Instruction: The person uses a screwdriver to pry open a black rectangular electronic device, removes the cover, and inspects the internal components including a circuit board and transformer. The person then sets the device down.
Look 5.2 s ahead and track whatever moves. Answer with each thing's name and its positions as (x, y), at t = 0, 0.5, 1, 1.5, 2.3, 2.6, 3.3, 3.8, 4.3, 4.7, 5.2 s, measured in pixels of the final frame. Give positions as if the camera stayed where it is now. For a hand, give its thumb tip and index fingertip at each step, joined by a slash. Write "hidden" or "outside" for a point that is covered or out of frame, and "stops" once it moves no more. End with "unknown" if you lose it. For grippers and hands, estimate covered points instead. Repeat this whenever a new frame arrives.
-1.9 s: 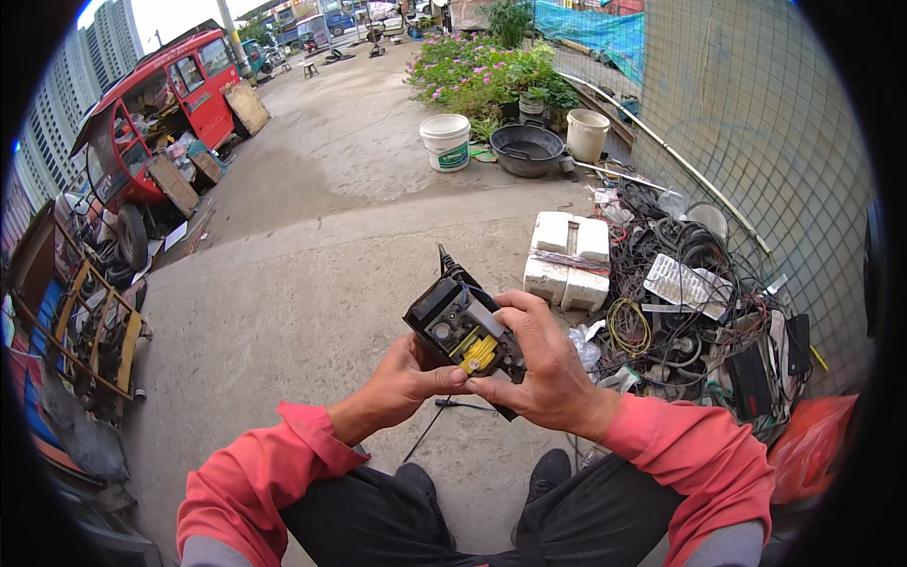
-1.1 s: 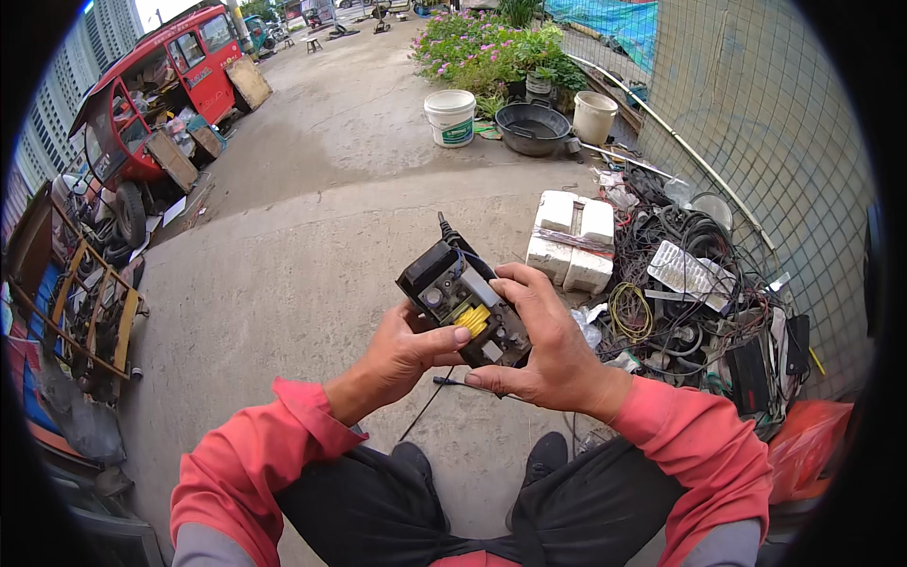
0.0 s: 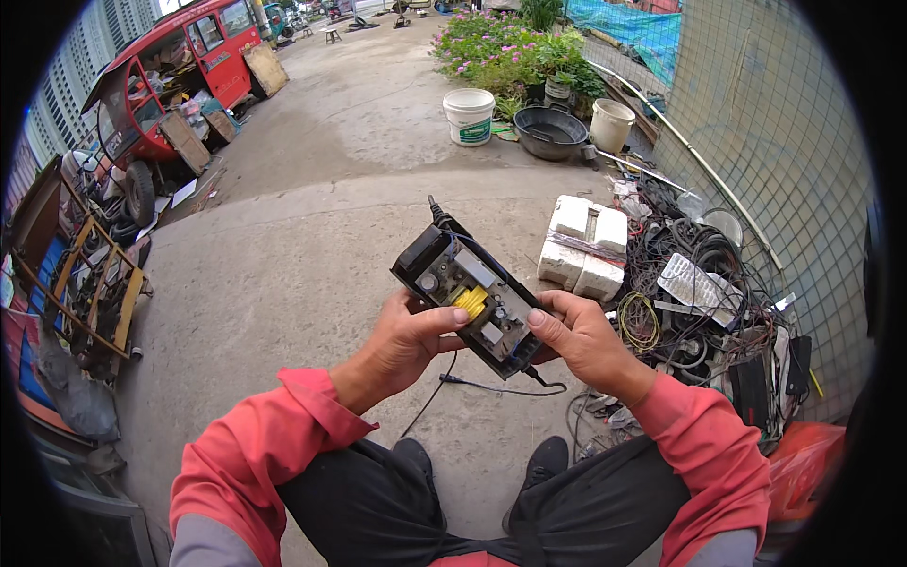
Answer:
black rectangular charger casing with cords: (471, 298) (473, 303) (474, 305) (482, 302) (483, 305) (484, 305) (487, 309) (485, 310) (492, 310) (492, 316) (492, 318)
circuit board with yellow transformer: (476, 302) (478, 306) (478, 309) (486, 307) (487, 309) (486, 309) (488, 314) (486, 316) (498, 316) (504, 317) (511, 320)
left hand: (467, 312)/(466, 281) (471, 313)/(473, 282) (472, 320)/(477, 285) (478, 337)/(477, 279) (471, 344)/(477, 286) (470, 338)/(475, 286) (467, 347)/(481, 293) (463, 351)/(481, 293) (485, 352)/(487, 286) (496, 352)/(488, 284) (502, 341)/(494, 284)
right hand: (529, 313)/(519, 310) (524, 324)/(517, 325) (521, 336)/(519, 326) (533, 322)/(526, 295) (549, 311)/(544, 275) (550, 312)/(549, 285) (552, 306)/(549, 288) (552, 308)/(548, 291) (508, 355)/(528, 290) (499, 354)/(527, 285) (509, 347)/(533, 290)

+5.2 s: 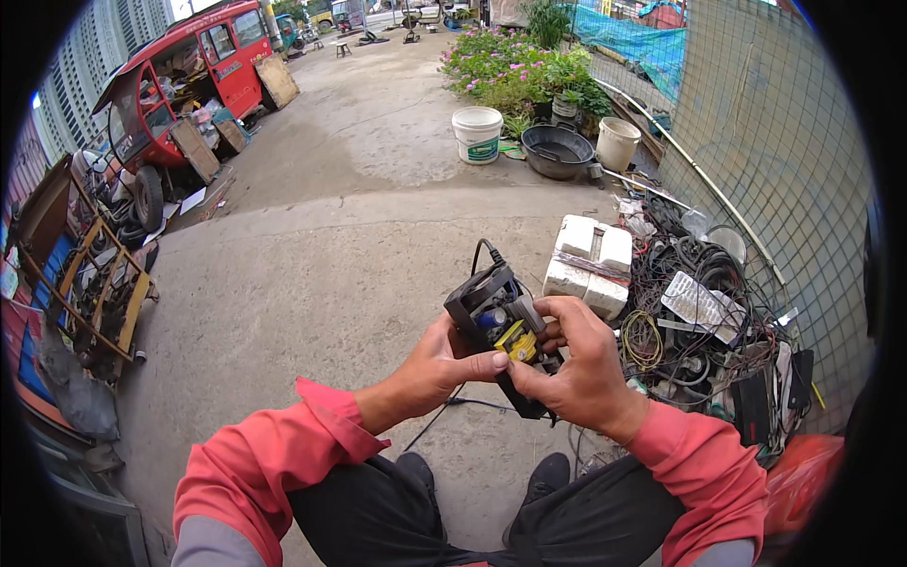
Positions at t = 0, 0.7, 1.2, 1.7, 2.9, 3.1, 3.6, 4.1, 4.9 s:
circuit board with yellow transformer: (516, 339) (522, 335) (531, 338) (543, 334) (543, 330) (543, 328) (549, 328) stops
left hand: (507, 359)/(500, 304) (496, 354)/(495, 301) (504, 342)/(495, 302) (510, 338)/(504, 306) (513, 343)/(512, 302) (512, 344)/(511, 302) (513, 349)/(512, 306) stops
right hand: (513, 365)/(537, 311) (525, 356)/(544, 305) (543, 335)/(546, 297) (561, 323)/(549, 294) (578, 310)/(551, 291) (579, 307)/(552, 289) (587, 311)/(553, 290) (590, 309)/(557, 286) (593, 309)/(560, 286)

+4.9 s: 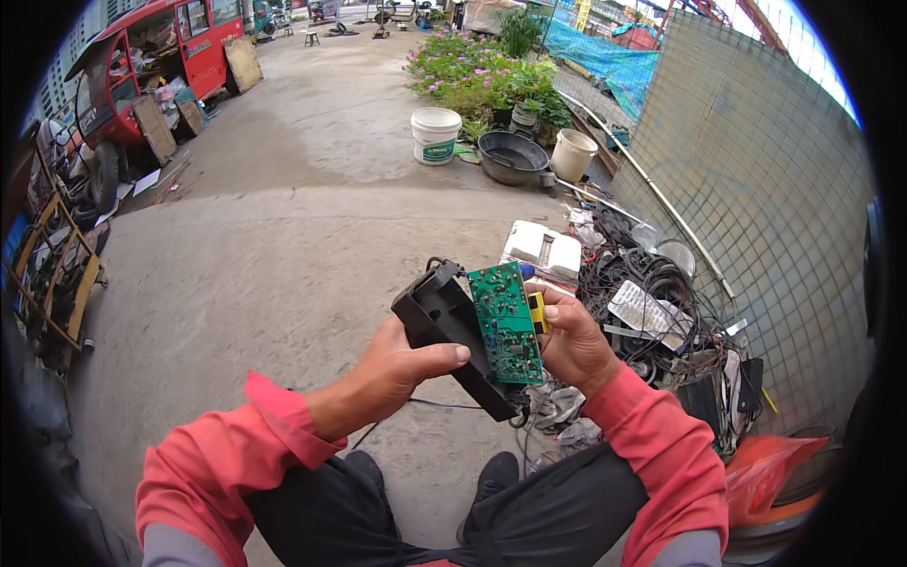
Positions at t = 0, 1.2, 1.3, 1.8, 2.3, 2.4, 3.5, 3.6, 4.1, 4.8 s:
circuit board with yellow transformer: (506, 323) (518, 324) (518, 324) (516, 323) (513, 324) (513, 324) (477, 333) (474, 335) (462, 336) (448, 340)
left hand: (470, 351)/(468, 306) (482, 349)/(475, 298) (481, 348)/(475, 297) (479, 349)/(473, 296) (478, 351)/(472, 302) (478, 350)/(471, 302) (458, 348)/(466, 309) (456, 350)/(464, 311) (440, 357)/(461, 309) (417, 363)/(452, 305)
right hand: (548, 310)/(515, 287) (554, 307)/(512, 287) (554, 307)/(514, 286) (555, 307)/(513, 287) (550, 308)/(513, 288) (551, 308)/(512, 288) (487, 338)/(494, 310) (483, 343)/(493, 313) (464, 360)/(489, 324) (451, 382)/(474, 329)

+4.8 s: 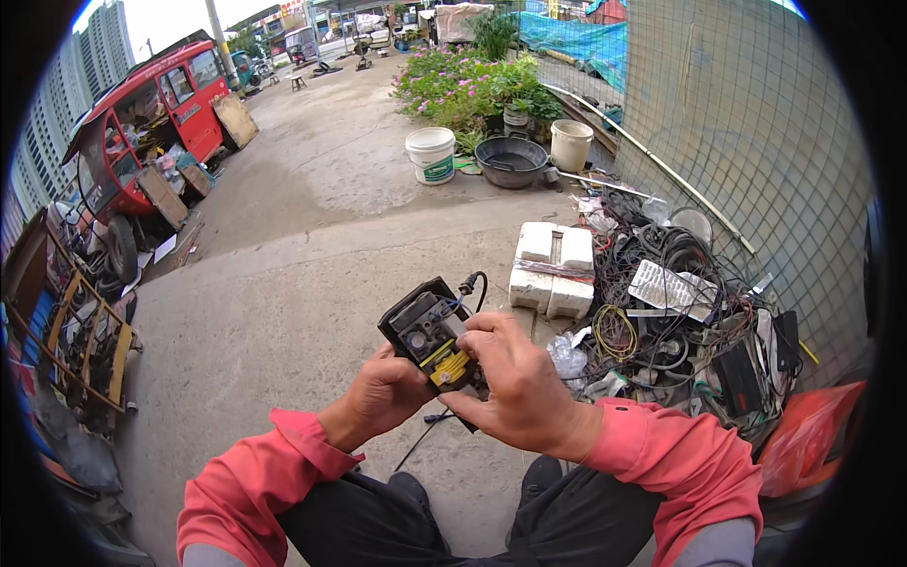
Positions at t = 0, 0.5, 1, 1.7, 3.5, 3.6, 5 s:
circuit board with yellow transformer: (445, 356) (444, 356) (442, 358) (440, 357) (432, 347) (433, 347) (427, 342)
left hand: (419, 382)/(449, 322) (414, 381)/(450, 324) (441, 377)/(456, 329) (433, 358)/(446, 326) (421, 338)/(429, 319) (421, 338)/(428, 320) (414, 334)/(423, 319)
right hand: (452, 396)/(464, 343) (449, 397)/(466, 345) (448, 390)/(465, 342) (455, 380)/(475, 334) outside outside outside

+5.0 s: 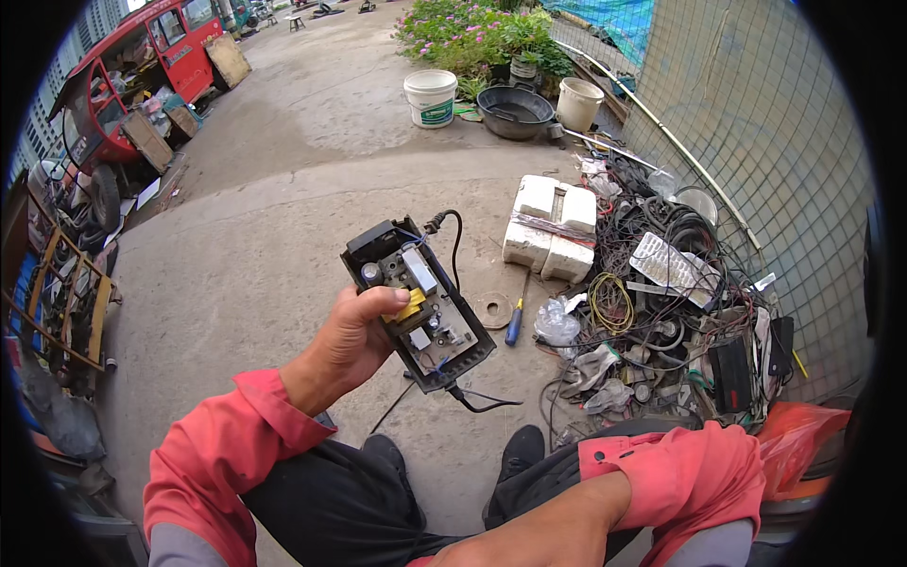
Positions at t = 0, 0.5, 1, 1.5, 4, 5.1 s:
black rectangular charger casing with cords: (417, 303) (399, 299) (387, 288) (388, 286) hidden (389, 285)
circuit board with yellow transformer: (418, 303) (401, 300) (389, 291) (391, 289) hidden (391, 287)
left hand: (404, 294)/(414, 275) (390, 288)/(400, 267) (374, 277)/(383, 260) (374, 275)/(381, 259) unknown
right hand: outside (481, 439)/(475, 424) (448, 383)/(445, 370) (446, 371)/(454, 385) (450, 364)/(452, 384) (448, 362)/(458, 387)

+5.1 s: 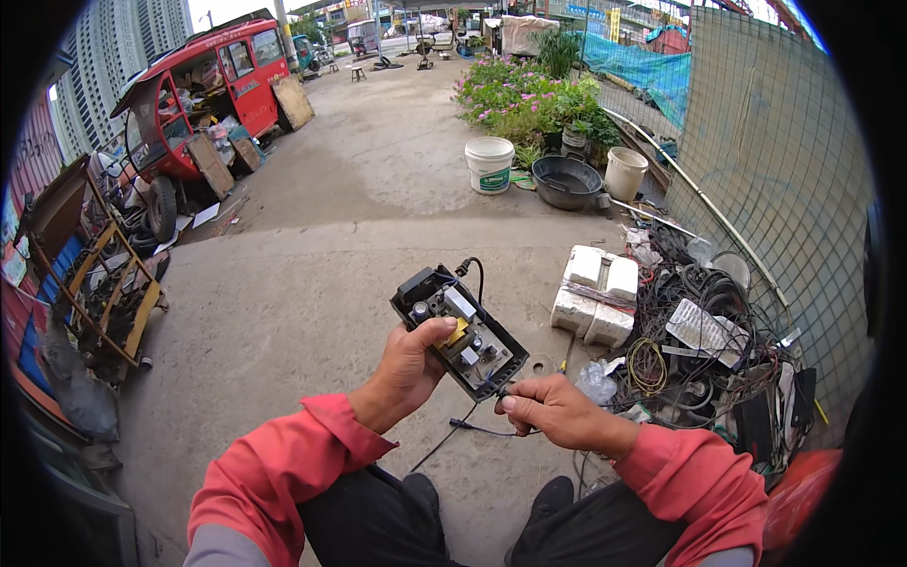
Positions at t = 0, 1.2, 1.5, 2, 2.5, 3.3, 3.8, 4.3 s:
black rectangular charger casing with cords: (459, 333) (454, 329) (452, 327) (443, 320) (419, 311) (431, 317) (444, 319) (445, 318)
circuit board with yellow transformer: (461, 335) (455, 330) (454, 329) (446, 322) (421, 313) (434, 321) (449, 324) (451, 323)
right hand: (502, 401)/(508, 423) (515, 391)/(508, 411) (516, 389)/(508, 409) (516, 408)/(521, 411) (566, 408)/(570, 404) (564, 406)/(565, 395) (499, 411)/(504, 390) (505, 394)/(501, 397)

